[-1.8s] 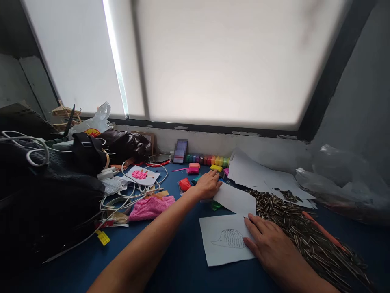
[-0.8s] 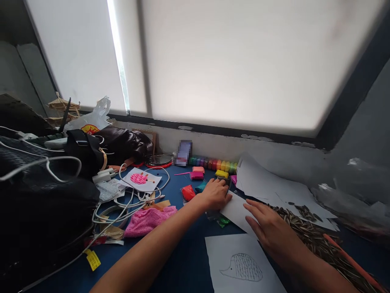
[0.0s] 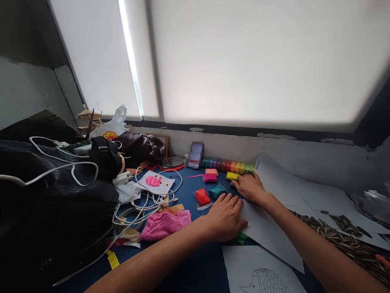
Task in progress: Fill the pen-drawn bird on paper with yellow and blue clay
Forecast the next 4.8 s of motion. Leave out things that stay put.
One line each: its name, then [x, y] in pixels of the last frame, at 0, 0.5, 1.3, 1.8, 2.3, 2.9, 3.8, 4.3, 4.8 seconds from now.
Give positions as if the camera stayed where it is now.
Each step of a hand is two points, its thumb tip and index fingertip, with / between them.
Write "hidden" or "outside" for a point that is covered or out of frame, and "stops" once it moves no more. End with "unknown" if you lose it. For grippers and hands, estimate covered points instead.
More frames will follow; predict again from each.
white paper with pen drawing: [261, 275] [261, 275] [261, 275] [261, 275] outside outside outside outside outside
small blank white paper: [268, 230] [261, 226] [278, 225] stops
yellow clay packet: [232, 176] [226, 178] [267, 228] [290, 276] outside outside [258, 251] [234, 231] [234, 231]
left hand: [249, 223]/[243, 201] [253, 231]/[247, 209] [244, 225]/[243, 203] [259, 261]/[256, 241] outside/[291, 291] outside/[251, 265] [261, 262]/[257, 242] outside/[278, 286] outside/[275, 285]
right hand: [234, 183]/[235, 176] [226, 180]/[228, 174] [268, 228]/[271, 239] [295, 289]/[291, 287] outside outside outside/[308, 291] outside outside

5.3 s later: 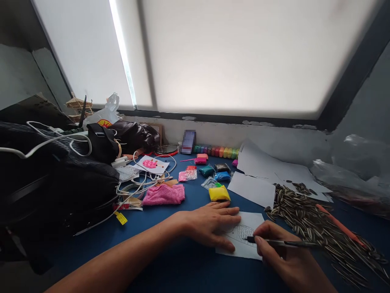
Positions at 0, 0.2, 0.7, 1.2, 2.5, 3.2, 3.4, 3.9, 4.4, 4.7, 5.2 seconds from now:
black pen: [280, 243] [276, 245] [277, 239] [276, 243] [276, 243] [275, 241] [275, 241] [275, 242] [274, 238] [278, 238] [289, 248]
right hand: [254, 233]/[254, 244] [253, 231]/[253, 249] [256, 228]/[259, 250] [253, 231]/[256, 251] [250, 233]/[255, 254] [251, 232]/[255, 252] [251, 232]/[255, 253] [250, 232]/[255, 254] [250, 230]/[255, 250] [254, 228]/[257, 248] [266, 233]/[269, 255]

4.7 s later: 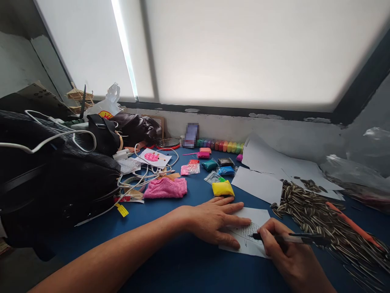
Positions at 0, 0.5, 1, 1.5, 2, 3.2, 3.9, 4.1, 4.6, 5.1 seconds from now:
black pen: [288, 238] [301, 248] [298, 248] [297, 248] [297, 249] [297, 246] [300, 246] [304, 249] [284, 240] [281, 246]
right hand: [261, 226]/[264, 246] [275, 231]/[277, 254] [269, 233]/[271, 254] [266, 236]/[270, 256] [267, 236]/[272, 257] [268, 234]/[273, 255] [273, 230]/[274, 249] [273, 230]/[268, 234] [301, 238]/[267, 217] [291, 237]/[269, 222]

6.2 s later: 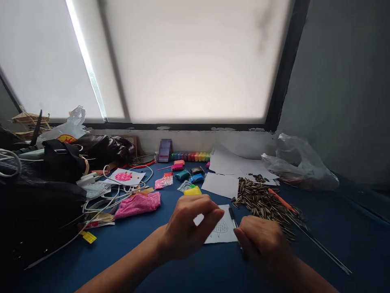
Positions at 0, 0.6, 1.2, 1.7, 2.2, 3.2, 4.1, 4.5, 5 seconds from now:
left hand: [221, 211]/[219, 220] [240, 245]/[242, 248] [216, 225]/[216, 231] [211, 226]/[214, 219] [211, 224]/[213, 221] [210, 228]/[212, 223] [209, 230]/[214, 225] [211, 230]/[212, 227] [210, 231]/[213, 228]

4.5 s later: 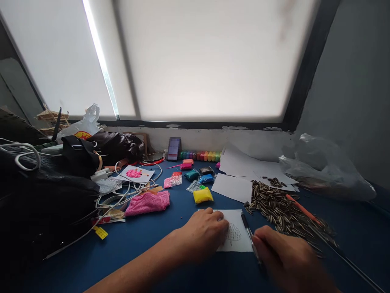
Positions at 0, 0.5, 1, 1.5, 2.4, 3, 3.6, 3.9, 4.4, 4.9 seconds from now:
yellow clay packet: [203, 195] [203, 195] [203, 195] [203, 195] [208, 196] [214, 201] [220, 204] [220, 204] [230, 209] [228, 210]
left hand: [222, 238]/[224, 234] [222, 239]/[225, 236] [226, 238]/[228, 229] [227, 233]/[227, 220] [202, 200]/[206, 199] [209, 202]/[214, 198] [213, 207]/[216, 200] [213, 209]/[216, 200] [223, 214]/[230, 201] [230, 212]/[229, 197]

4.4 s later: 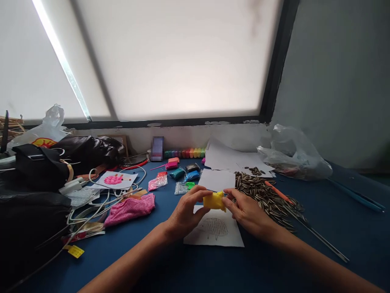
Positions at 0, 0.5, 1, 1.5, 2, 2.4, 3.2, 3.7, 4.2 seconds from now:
yellow clay packet: [214, 201] [211, 203] [212, 201] [213, 203] [210, 206] [212, 208] [210, 210] [211, 212] [209, 208]
left hand: [208, 207]/[213, 194] [214, 205]/[213, 190] [217, 205]/[215, 197] [215, 199]/[214, 192] [220, 212]/[218, 204] [219, 210]/[218, 203] [221, 210]/[220, 202] [223, 213]/[221, 214] [220, 210]/[218, 204]
right hand: [222, 197]/[221, 198] [217, 203]/[219, 208] [218, 204]/[218, 204] [222, 204]/[226, 215] [220, 212]/[222, 220] [221, 211]/[222, 220] [220, 214]/[222, 222] [219, 215]/[228, 228] [218, 216]/[223, 226]

